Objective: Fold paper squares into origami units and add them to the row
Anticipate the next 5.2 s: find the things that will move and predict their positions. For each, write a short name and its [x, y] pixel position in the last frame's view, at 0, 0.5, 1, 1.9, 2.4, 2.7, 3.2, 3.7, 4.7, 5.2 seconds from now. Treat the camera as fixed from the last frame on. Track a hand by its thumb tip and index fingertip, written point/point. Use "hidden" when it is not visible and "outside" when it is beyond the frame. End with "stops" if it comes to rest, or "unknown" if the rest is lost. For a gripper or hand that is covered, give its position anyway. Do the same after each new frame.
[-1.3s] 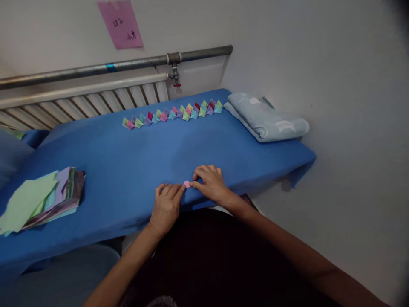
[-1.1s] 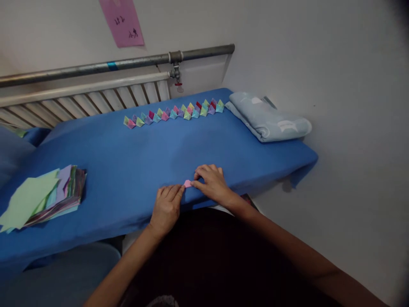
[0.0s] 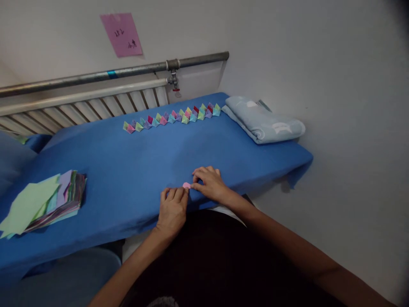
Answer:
left hand: [183, 198]/[190, 188] [181, 198]/[186, 189] [172, 194]/[176, 186] [185, 189]/[187, 189] [184, 189]/[187, 189] [184, 189]/[187, 189] [183, 189]/[185, 188] [182, 188]/[184, 189] stops
right hand: [190, 183]/[194, 185] [191, 184]/[194, 185] [196, 189]/[193, 187] [193, 184]/[189, 187] [189, 188]/[186, 188] [189, 186]/[188, 189] [190, 190]/[187, 190] [192, 187]/[189, 190] [186, 186]/[184, 188] [185, 188]/[183, 191]

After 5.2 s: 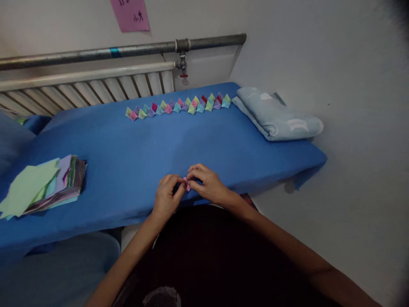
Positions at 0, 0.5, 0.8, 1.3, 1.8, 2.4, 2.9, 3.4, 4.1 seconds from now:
left hand: [184, 182]/[186, 184] [184, 182]/[185, 183] [184, 181]/[185, 184] [182, 181]/[184, 183] [178, 182]/[181, 183] [176, 182]/[178, 183] stops
right hand: [189, 181]/[187, 184] [189, 180]/[188, 185] [188, 181]/[187, 184] [191, 178]/[188, 182] [194, 177]/[193, 183] [196, 181]/[193, 181] [193, 182]/[190, 183] [197, 179]/[195, 181] [197, 182]/[194, 178]

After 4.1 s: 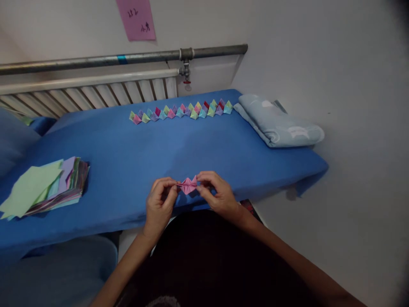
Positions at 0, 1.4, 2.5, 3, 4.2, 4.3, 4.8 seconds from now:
left hand: [175, 186]/[178, 185] [176, 188]/[179, 187] [181, 187]/[182, 187] [191, 188]/[189, 183] [185, 186]/[184, 185] [184, 185]/[183, 183] [191, 189]/[190, 182]
right hand: [199, 186]/[196, 183] [202, 189]/[200, 190] [198, 187]/[199, 178] [195, 185]/[197, 180] [198, 187]/[197, 189] [198, 188]/[196, 190] [192, 186]/[192, 187]

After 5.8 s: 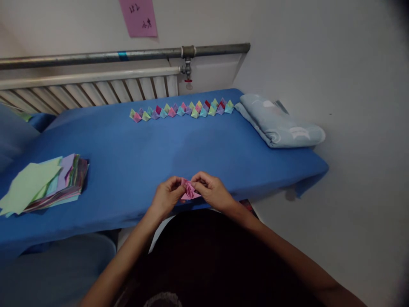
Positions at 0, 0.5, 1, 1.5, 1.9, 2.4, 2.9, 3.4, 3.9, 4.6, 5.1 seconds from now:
pink origami boat: [190, 190] [189, 187] [188, 187] [182, 176] [186, 179] [191, 175] [181, 142] [177, 133] [178, 138] stops
left hand: [188, 184]/[188, 184] [187, 179]/[187, 184] [185, 179]/[185, 183] [181, 173]/[181, 170] [183, 175]/[181, 171] [187, 172]/[185, 175] [181, 136]/[182, 136] [177, 131]/[176, 132] stops
right hand: [191, 183]/[191, 186] [189, 180]/[189, 185] [187, 176]/[188, 181] [188, 186]/[187, 178] [195, 179]/[192, 177] [196, 170]/[195, 173] [185, 137]/[185, 139] [179, 126]/[178, 130] [180, 137]/[181, 139] stops

